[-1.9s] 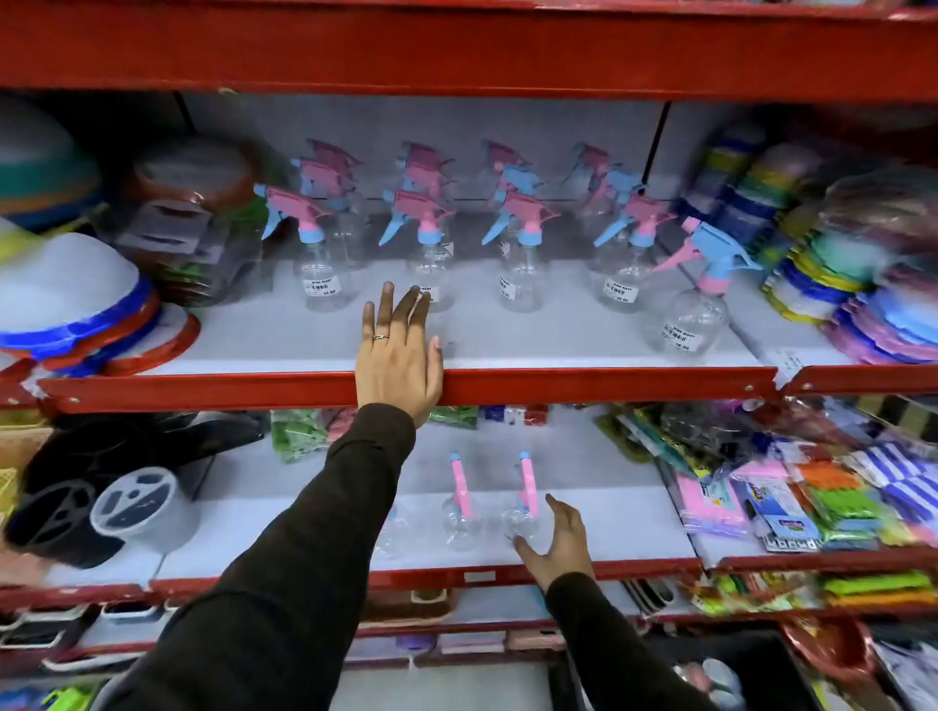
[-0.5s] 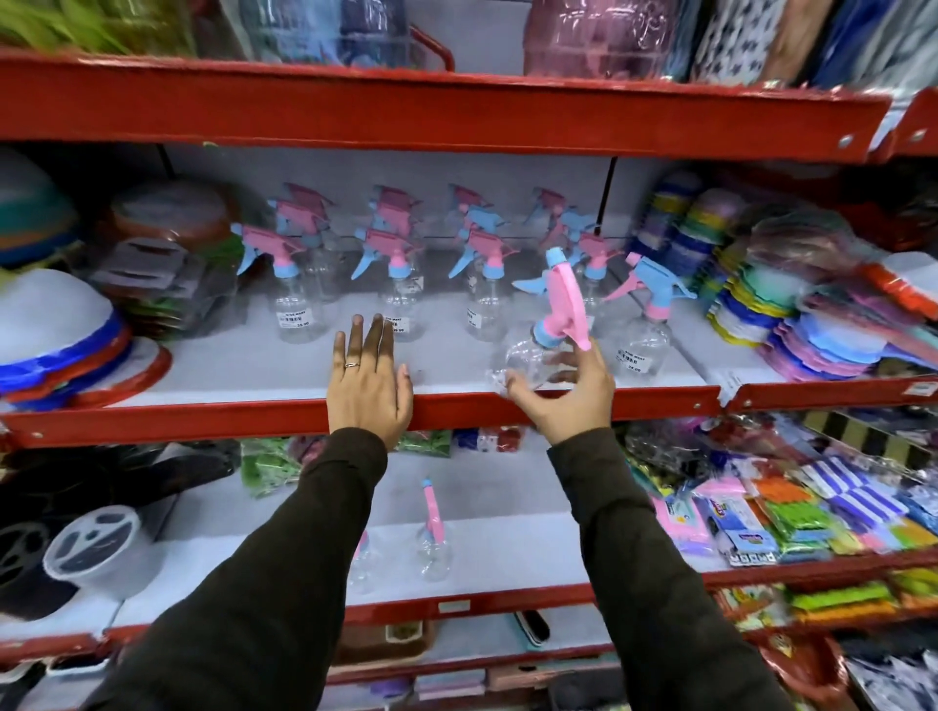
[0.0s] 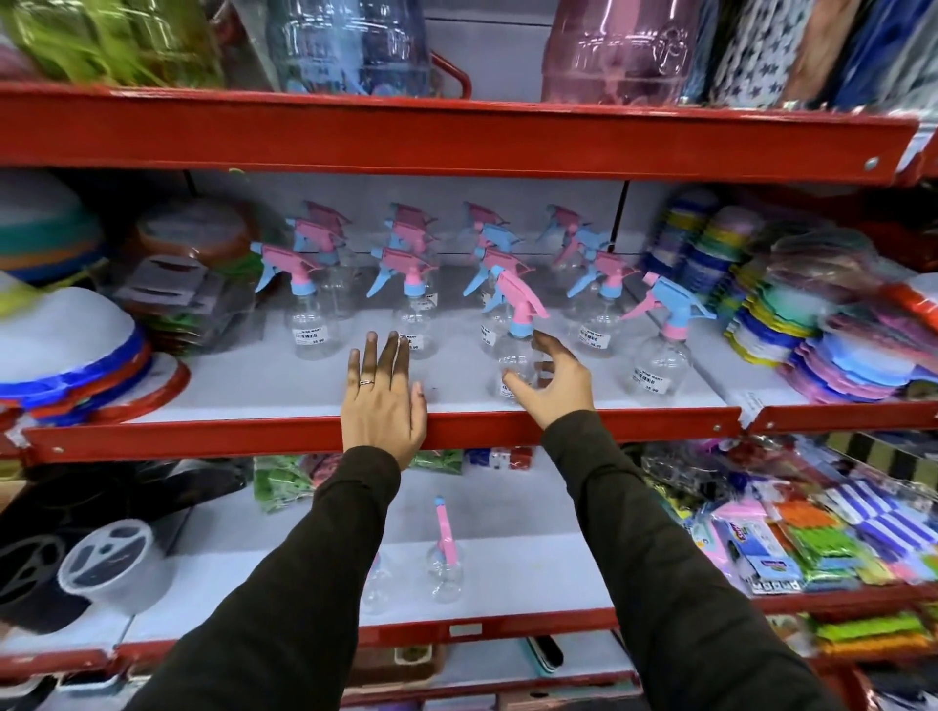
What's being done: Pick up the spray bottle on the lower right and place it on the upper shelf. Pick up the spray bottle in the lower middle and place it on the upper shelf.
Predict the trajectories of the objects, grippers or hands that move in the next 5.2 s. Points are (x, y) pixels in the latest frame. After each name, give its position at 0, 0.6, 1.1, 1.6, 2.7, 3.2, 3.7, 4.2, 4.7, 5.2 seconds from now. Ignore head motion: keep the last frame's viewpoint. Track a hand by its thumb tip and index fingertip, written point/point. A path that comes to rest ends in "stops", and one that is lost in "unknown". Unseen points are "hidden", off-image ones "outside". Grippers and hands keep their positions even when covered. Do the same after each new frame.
clear spray bottle with pink head and blue trigger: (446, 557) (446, 557) (446, 557) (446, 557) (446, 548) (411, 477) (415, 339) (409, 344) stops
left hand: (414, 386)/(398, 344) (415, 384)/(398, 344) (414, 385)/(399, 345) (399, 386)/(380, 348) (322, 386)/(308, 345) stops
right hand: (505, 373)/(531, 338) (504, 374)/(538, 334) (500, 368)/(532, 337) (520, 397)/(538, 369) (415, 576)/(451, 558) (387, 504)/(422, 472) (387, 362)/(433, 337) (396, 369)/(433, 346) stops

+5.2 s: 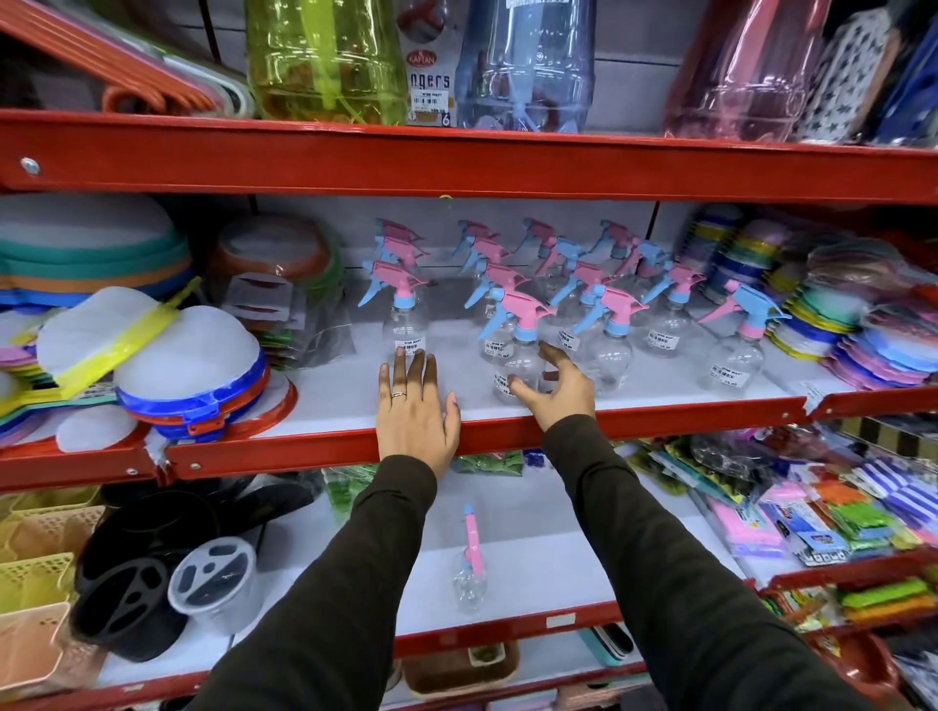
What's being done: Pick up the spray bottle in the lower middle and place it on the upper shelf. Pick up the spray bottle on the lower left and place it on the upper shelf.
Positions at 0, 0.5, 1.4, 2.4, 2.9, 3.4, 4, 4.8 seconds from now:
clear spray bottle with pink head and blue trigger: (471, 564) (471, 564) (471, 564) (460, 447) (431, 355) (410, 356) stops
left hand: (449, 393)/(424, 358) (451, 393)/(424, 358) (370, 395)/(352, 360) (371, 395)/(343, 366) (370, 397)/(344, 364) (370, 396)/(345, 365) (371, 397)/(349, 365) (385, 379)/(386, 371)
right hand: (510, 378)/(539, 348) (509, 378)/(546, 347) (463, 614)/(492, 561) (439, 492)/(459, 440) (408, 388)/(444, 345) (396, 392)/(432, 345) (402, 394)/(430, 352) (423, 392)/(436, 356)

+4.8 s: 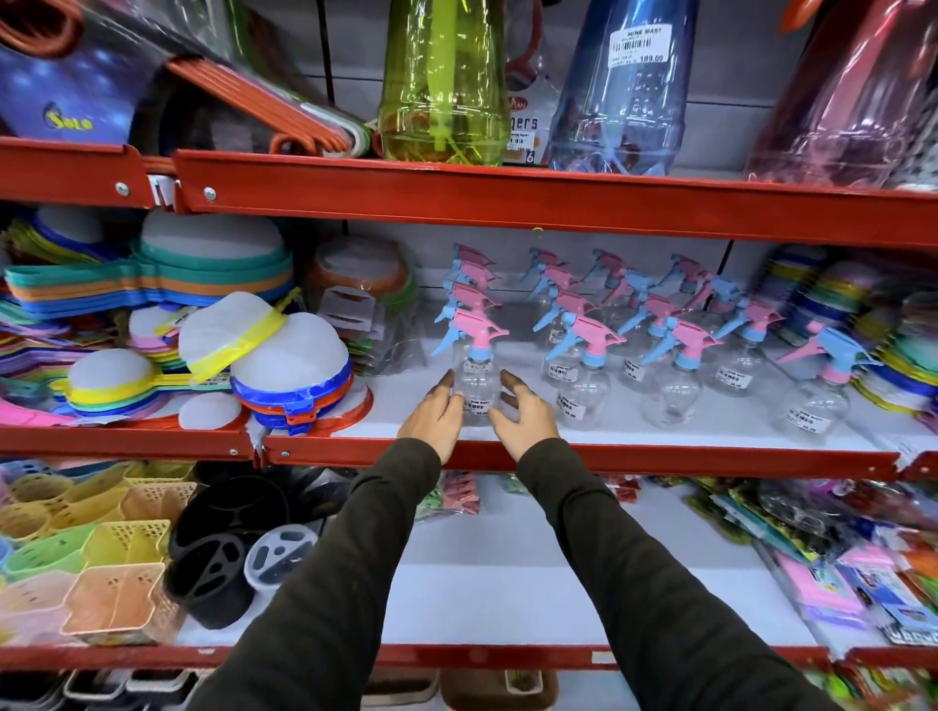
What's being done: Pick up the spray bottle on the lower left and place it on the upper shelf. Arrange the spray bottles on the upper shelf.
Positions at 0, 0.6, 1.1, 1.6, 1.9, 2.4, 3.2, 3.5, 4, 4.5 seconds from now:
clear spray bottle with blue head and pink trigger: (824, 388) (824, 388) (824, 388) (824, 388) (824, 388) (824, 388) (824, 388) (824, 388) (810, 387) (788, 382)
left hand: (457, 392)/(456, 384) (460, 404)/(451, 399) (576, 390)/(562, 373) (578, 393)/(558, 382) (587, 403)/(566, 378) (682, 397)/(654, 379) (701, 405)/(683, 400) (781, 404)/(767, 389) (795, 392)/(782, 392) (774, 389)/(764, 400)
right hand: (490, 407)/(503, 374) (522, 409)/(519, 380) (619, 405)/(618, 383) (613, 403)/(610, 383) (645, 412)/(628, 394) (713, 405)/(708, 385) (764, 419)/(755, 391) (838, 433)/(858, 409) (832, 412)/(829, 389) (808, 401)/(798, 377)

